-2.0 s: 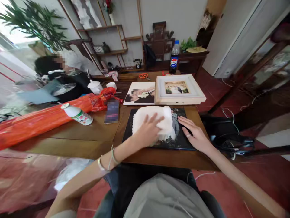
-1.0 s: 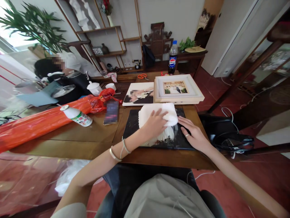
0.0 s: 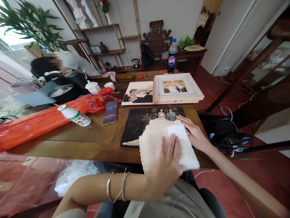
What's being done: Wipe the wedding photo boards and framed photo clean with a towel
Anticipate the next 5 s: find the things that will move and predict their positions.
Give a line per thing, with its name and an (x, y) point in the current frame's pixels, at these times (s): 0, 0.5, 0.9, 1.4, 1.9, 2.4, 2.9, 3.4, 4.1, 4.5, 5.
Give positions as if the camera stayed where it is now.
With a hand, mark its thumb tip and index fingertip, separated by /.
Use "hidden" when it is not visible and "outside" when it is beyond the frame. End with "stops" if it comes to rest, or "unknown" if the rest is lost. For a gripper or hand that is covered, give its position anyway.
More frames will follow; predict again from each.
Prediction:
white towel: (168, 145) (163, 111) (162, 111) (139, 111) (144, 141) (135, 112) (138, 140) (137, 116) (137, 148) (134, 120) (138, 131)
left hand: (182, 165)/(179, 154) (175, 118)/(172, 119) (173, 118)/(169, 119) (145, 121)/(142, 122) (141, 158)/(144, 163) (142, 121)/(138, 121) (139, 155)/(141, 158) (142, 126)/(141, 125) (139, 163)/(139, 166) (143, 131)/(142, 127) (148, 147)/(144, 147)

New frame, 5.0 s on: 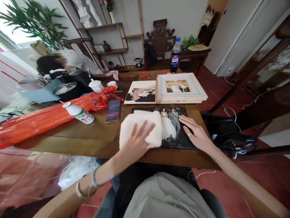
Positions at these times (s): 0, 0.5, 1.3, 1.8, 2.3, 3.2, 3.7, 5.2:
white towel: (141, 130) (143, 131) (154, 146) (155, 113) (163, 146) (161, 115) (171, 150) hidden
left hand: (150, 146)/(146, 146) (151, 150)/(148, 148) (160, 166)/(155, 166) (165, 121)/(164, 118) (170, 164)/(170, 160) (171, 125)/(170, 123) (187, 169)/(184, 156) unknown

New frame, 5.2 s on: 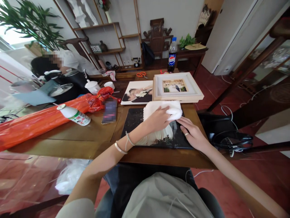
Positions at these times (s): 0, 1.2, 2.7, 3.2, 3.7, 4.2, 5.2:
white towel: hidden (173, 130) (114, 130) (107, 130) (103, 130) (126, 138) (134, 136)
large dark wedding photo board with white back: (155, 128) (155, 128) (155, 129) (154, 130) (134, 127) (192, 133) (161, 128)
right hand: (180, 126)/(173, 119) (190, 120)/(188, 111) (137, 144)/(135, 129) (141, 139)/(136, 133) (164, 145)/(151, 128) (199, 135)/(218, 124) (171, 134)/(178, 127)

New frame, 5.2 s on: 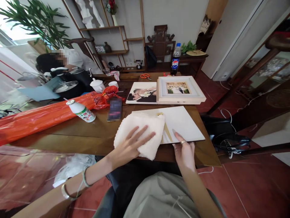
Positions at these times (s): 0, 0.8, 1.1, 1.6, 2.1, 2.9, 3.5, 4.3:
white towel: (140, 133) (140, 130) (140, 128) (140, 129) (140, 127) (136, 107) (140, 112) (139, 111)
large dark wedding photo board with white back: (167, 126) (162, 124) stops
left hand: (133, 144)/(154, 135) (136, 139)/(152, 135) (132, 137)/(151, 133) (135, 137)/(150, 134) (139, 137)/(150, 129) (135, 118)/(138, 119) (140, 123)/(145, 123) (140, 120)/(143, 119)
right hand: (176, 132)/(182, 126) (190, 141)/(191, 135) (190, 133)/(189, 134) (188, 134)/(194, 139) (182, 121)/(180, 115) (175, 124)/(173, 113) stops

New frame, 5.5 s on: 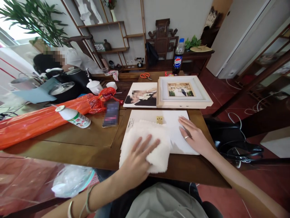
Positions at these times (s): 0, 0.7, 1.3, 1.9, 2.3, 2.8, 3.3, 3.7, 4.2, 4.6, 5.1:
white towel: (146, 145) (150, 154) (140, 121) (140, 119) (138, 143) (139, 117) (148, 113) (160, 119) (155, 112) (181, 115) (165, 150)
left hand: (149, 164)/(148, 166) (148, 168)/(153, 168) (144, 132)/(145, 133) (145, 132)/(144, 131) (143, 157)/(142, 160) (144, 129)/(144, 129) (160, 119)/(156, 120) (166, 126)/(159, 126) (167, 118)/(159, 120) (194, 118)/(186, 121) (177, 168)/(175, 160)

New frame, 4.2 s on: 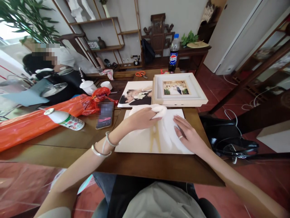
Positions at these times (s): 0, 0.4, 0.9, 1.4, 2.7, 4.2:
white towel: (150, 112) (175, 114) (160, 150) (160, 136) (156, 126) (134, 118)
left hand: (161, 117)/(154, 120) (188, 117)/(181, 120) (171, 168)/(170, 160) (172, 152)/(169, 146) (169, 142)/(167, 140) (141, 131)/(143, 130)
right hand: (176, 129)/(171, 119) (177, 129)/(173, 129) (178, 128)/(171, 118) stops

